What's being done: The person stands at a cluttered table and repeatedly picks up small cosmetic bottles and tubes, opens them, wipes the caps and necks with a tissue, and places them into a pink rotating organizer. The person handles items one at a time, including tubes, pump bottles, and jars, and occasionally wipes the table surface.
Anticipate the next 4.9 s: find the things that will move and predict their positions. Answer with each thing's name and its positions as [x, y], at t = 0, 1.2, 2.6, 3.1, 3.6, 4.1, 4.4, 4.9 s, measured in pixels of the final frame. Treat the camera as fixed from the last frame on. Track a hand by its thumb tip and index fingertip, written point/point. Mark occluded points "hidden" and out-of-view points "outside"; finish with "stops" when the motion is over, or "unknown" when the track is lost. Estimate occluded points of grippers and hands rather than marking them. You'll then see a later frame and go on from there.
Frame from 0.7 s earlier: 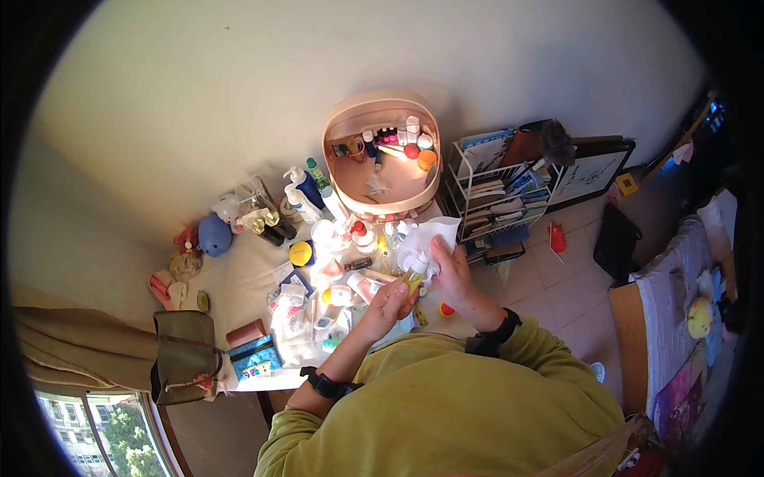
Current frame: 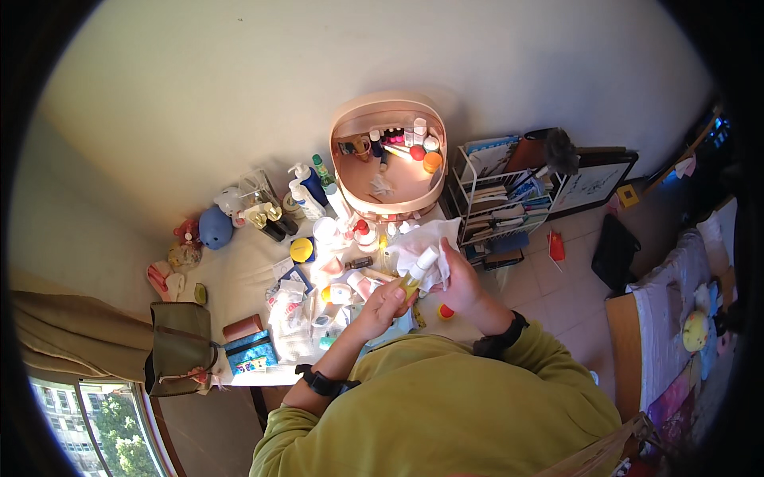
white tissue: [423, 244] [437, 243] [451, 250] [459, 247] [469, 255] [467, 253] [462, 254] [457, 259]
small yellow bottle with white cap: [418, 272] [422, 287] [314, 272] hidden hidden hidden hidden hidden
dark green cosmetic tube: [353, 148] [353, 148] [353, 148] [353, 148] hidden hidden hidden [357, 180]
left hand: [402, 289]/[411, 304] [414, 304]/[408, 306] [323, 285]/[318, 277] [333, 219]/[331, 203] [372, 153]/[365, 137] [361, 153]/[357, 140] [353, 155]/[353, 140] [345, 188]/[343, 170]
right hand: [439, 242]/[415, 247] [447, 244]/[436, 235] [474, 245]/[455, 241] [481, 245]/[463, 240] [489, 253]/[473, 249] [488, 252]/[472, 248] [484, 250]/[466, 246] [482, 257]/[464, 251]

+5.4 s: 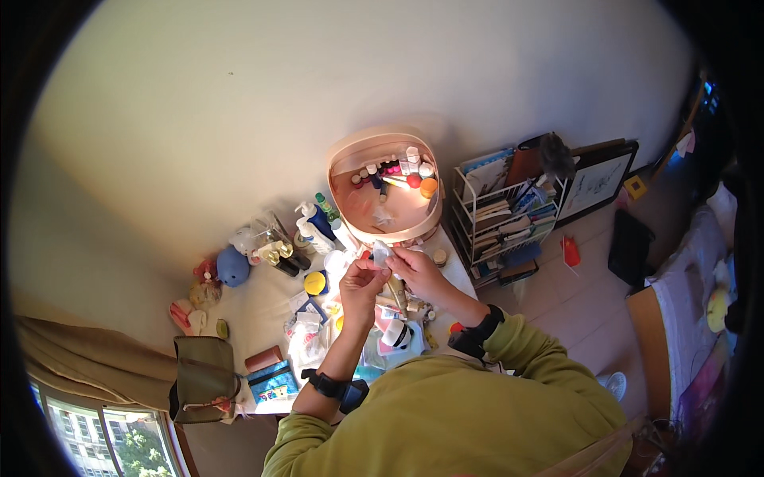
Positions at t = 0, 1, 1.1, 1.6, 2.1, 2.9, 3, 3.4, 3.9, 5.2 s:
white tissue: [383, 254] [421, 275] [419, 277] [426, 266] [466, 228] [474, 219] [471, 229] [401, 279] [441, 253] [414, 271]
dark green cosmetic tube: [394, 286] [421, 254] [420, 253] [426, 267] [417, 276] [396, 290] [377, 280] [398, 275] [324, 313] [326, 320]
left hand: [386, 272]/[376, 267] [376, 282]/[380, 280] [399, 288]/[400, 288] [418, 298]/[417, 301] [404, 302]/[407, 302] [391, 316]/[390, 312] [377, 312]/[372, 307] [385, 305]/[384, 296] [332, 321]/[319, 317] [378, 300]/[386, 305]
right hand: [388, 262]/[389, 264] [419, 258]/[413, 261] [419, 257]/[414, 258] [411, 270]/[410, 270] [468, 215]/[460, 223] [476, 208]/[470, 206] [470, 222]/[465, 220] [392, 292]/[390, 293] [442, 244]/[441, 250] [400, 269]/[393, 269]

